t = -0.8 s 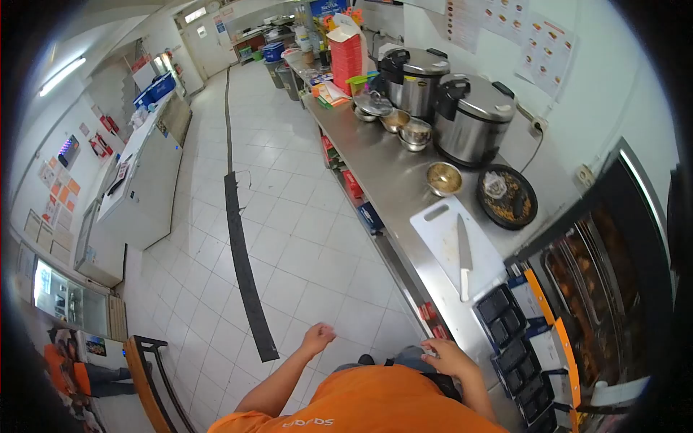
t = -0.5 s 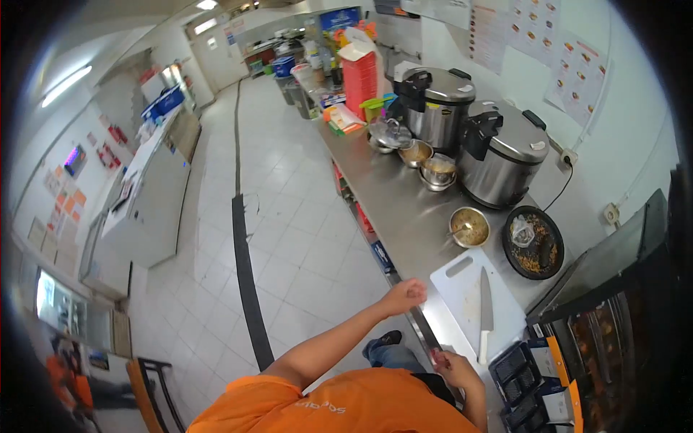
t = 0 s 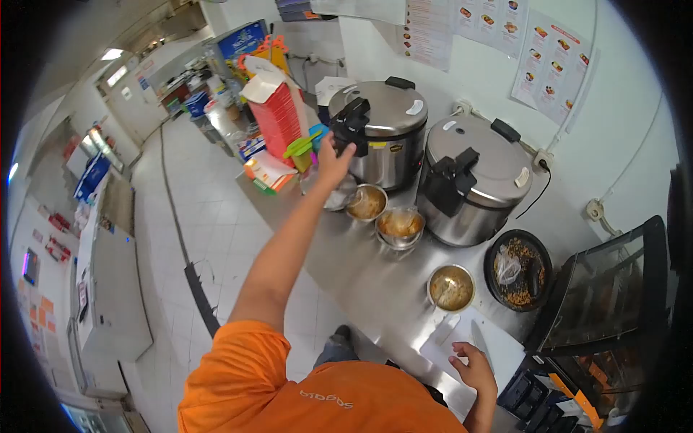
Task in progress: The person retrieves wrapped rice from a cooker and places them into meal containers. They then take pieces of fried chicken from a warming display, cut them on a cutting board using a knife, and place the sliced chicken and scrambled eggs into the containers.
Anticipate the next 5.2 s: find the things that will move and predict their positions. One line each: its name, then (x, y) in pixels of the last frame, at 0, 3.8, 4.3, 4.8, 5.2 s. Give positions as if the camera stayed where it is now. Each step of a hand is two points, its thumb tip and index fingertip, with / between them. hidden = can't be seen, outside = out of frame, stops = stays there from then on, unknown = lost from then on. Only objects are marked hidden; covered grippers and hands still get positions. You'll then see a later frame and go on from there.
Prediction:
wrapped rice packet: hidden hidden (349, 146) (280, 425) outside
wrapped rice packet: hidden hidden (344, 132) (308, 422) outside
rice cooker lid: (379, 107) hidden (379, 52) hidden hidden

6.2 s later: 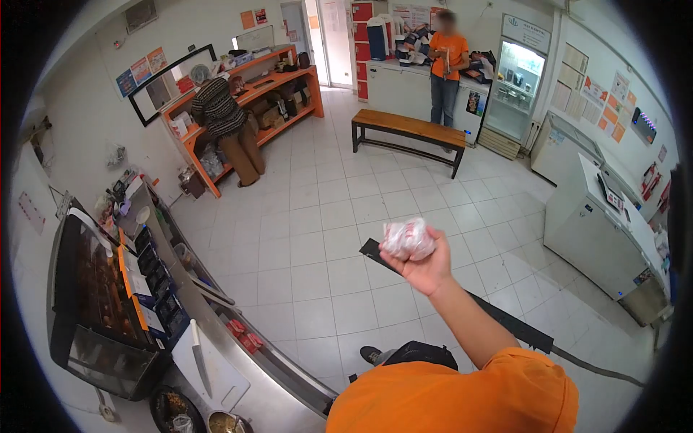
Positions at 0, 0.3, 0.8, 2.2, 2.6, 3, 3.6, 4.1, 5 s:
wrapped rice packet: hidden hidden hidden (256, 277) (187, 276) (174, 300) (164, 306) (177, 317) (177, 310)
wrapped rice packet: hidden hidden hidden (248, 313) (210, 307) (201, 346) (199, 336) (198, 331) (181, 309)
wrapped rice packet: (417, 238) (372, 283) hidden (238, 289) (205, 308) (182, 321) (185, 328) (186, 332) (175, 319)
wrapped rice packet: (396, 240) (355, 286) outside (276, 335) (235, 310) (221, 329) hidden hidden (226, 327)
left hand: (275, 372)/(245, 365) (273, 376)/(247, 367) (268, 386)/(262, 370) (219, 305)/(244, 288) (189, 319)/(195, 297) (190, 341)/(188, 327) (188, 321)/(188, 336) (189, 320)/(187, 334) (171, 292)/(168, 310)
right hand: (429, 227)/(404, 224) (384, 267)/(362, 269) outside (244, 269)/(235, 270) (178, 277)/(174, 283) (157, 294)/(163, 302) (150, 301)/(154, 307) (170, 313)/(171, 319) (175, 300)/(172, 312)

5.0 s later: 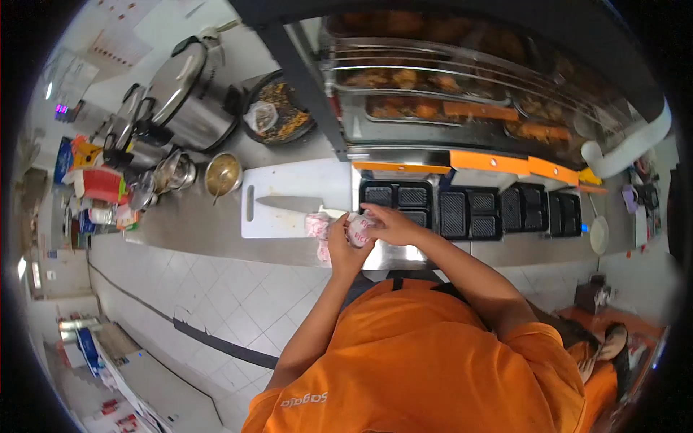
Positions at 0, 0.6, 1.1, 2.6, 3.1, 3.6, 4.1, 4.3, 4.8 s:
wrapped rice packet: (358, 229) (450, 227) (456, 232) stops
wrapped rice packet: (316, 225) (324, 219) (503, 222) (514, 218) (519, 225) stops
wrapped rice packet: (324, 252) (324, 252) (331, 247) (398, 242) (501, 227) (561, 229) (560, 228) (563, 228) (562, 234)
left hand: (379, 240)/(352, 215) (333, 227)/(321, 207) (364, 257)/(339, 219) (420, 241)/(421, 232) (467, 266)/(473, 222) (396, 255)/(393, 235) (339, 194)/(337, 185) (289, 151)/(285, 147) (270, 138)/(266, 140)
right hand: (369, 234)/(367, 209) (456, 227)/(462, 217) (505, 222)/(504, 214) (514, 237)/(519, 202) (525, 231)/(524, 224) (568, 229)/(571, 233) (568, 231)/(572, 231) (570, 227)/(577, 226) (413, 268)/(417, 254)

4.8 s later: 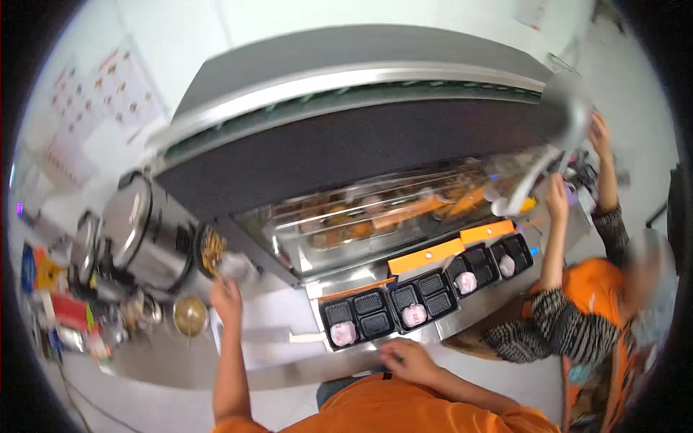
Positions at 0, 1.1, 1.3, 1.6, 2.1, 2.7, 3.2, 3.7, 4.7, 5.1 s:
sliding glass warmer door: (341, 227) (341, 227) (341, 227) (341, 227) (341, 227) (341, 227) (341, 227) (350, 198) (432, 197) (462, 197)
left hand: (232, 283)/(229, 284) (383, 325)/(393, 322) (380, 328)/(391, 319) (399, 326)/(401, 311) (412, 330)/(444, 280) (507, 328)/(556, 330) (440, 308)/(444, 264) (277, 254)/(264, 242) (354, 246)/(334, 232) (401, 211)/(397, 208)
right hand: (385, 358)/(384, 347) (407, 364)/(410, 359) (421, 366)/(423, 361) (439, 377)/(438, 370) (460, 348)/(458, 346) (472, 327)/(456, 341) (437, 332)/(430, 332) (495, 314)/(491, 308) (642, 295)/(651, 310) (566, 314)/(587, 287)

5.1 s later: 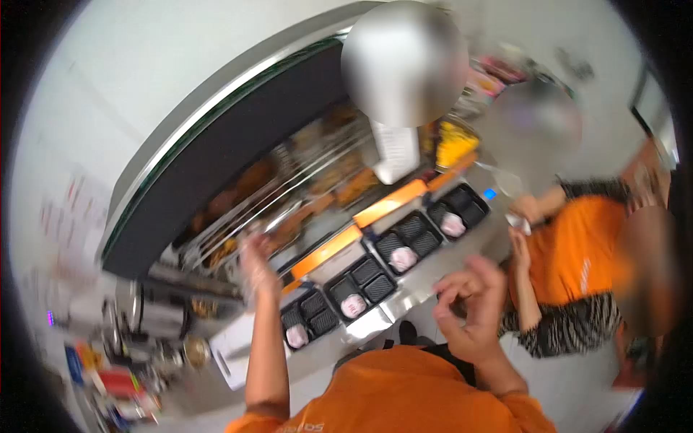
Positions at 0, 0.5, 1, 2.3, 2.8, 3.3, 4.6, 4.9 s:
white-handled kitchen knife: (238, 353) (238, 353) (238, 353) (202, 378) (211, 356) (195, 366) (207, 365) (208, 368)
fried chicken piece: hidden hidden hidden (223, 381) (240, 363) (244, 361) (247, 354) (247, 353)
sliding glass warmer door: (314, 195) (332, 180) stops
left hand: (244, 240)/(257, 233) (226, 223)/(214, 226) (173, 213)/(172, 209) (222, 380)/(224, 378) (241, 368)/(241, 361) (244, 366)/(242, 361) (248, 365)/(247, 362) (250, 364)/(243, 362)
right hand: (442, 317)/(473, 274) (422, 337)/(416, 314) (418, 342)/(411, 320) (256, 377)/(257, 372) (269, 357)/(273, 353) (247, 364)/(251, 359) (263, 371)/(265, 364) (261, 372)/(265, 367)

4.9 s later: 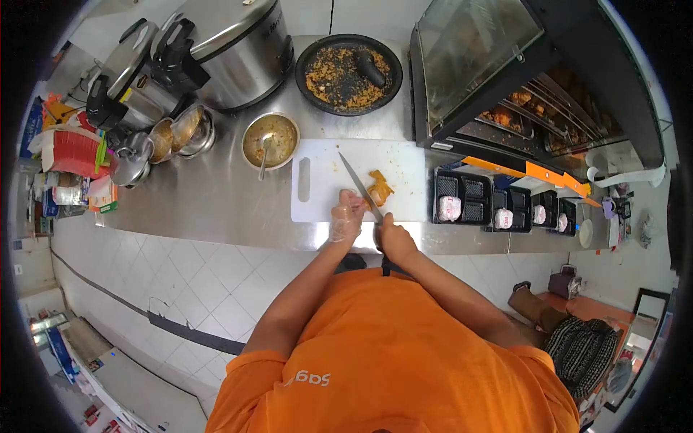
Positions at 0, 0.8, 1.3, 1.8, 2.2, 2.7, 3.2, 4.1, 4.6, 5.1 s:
white-handled kitchen knife: (362, 188) (492, 243) (555, 261) (569, 265) (574, 259) (576, 259) (576, 255) (573, 247) (555, 237) (386, 182)
fried chicken piece: (378, 189) (374, 185) (470, 199) (463, 210) (467, 213) (480, 213) stops
fried chicken piece: hidden hidden hidden hidden hidden hidden hidden hidden (529, 166) (370, 195)
left hand: (364, 205)/(356, 197) (390, 202)/(394, 196) (496, 214)/(495, 201) (490, 227)/(491, 209) (493, 224)/(495, 216) (509, 219)/(511, 217) (570, 75)/(558, 51) (555, 53)/(539, 23) (529, 174)/(518, 160) (360, 200)/(354, 190)
right hand: (381, 225)/(388, 220) (474, 284)/(475, 283) (530, 294)/(526, 296) (548, 293)/(545, 295) (553, 287)/(550, 288) (556, 287)/(553, 288) (555, 284)/(551, 285) (551, 278)/(548, 278) (535, 275)/(534, 272) (410, 216)/(413, 211)

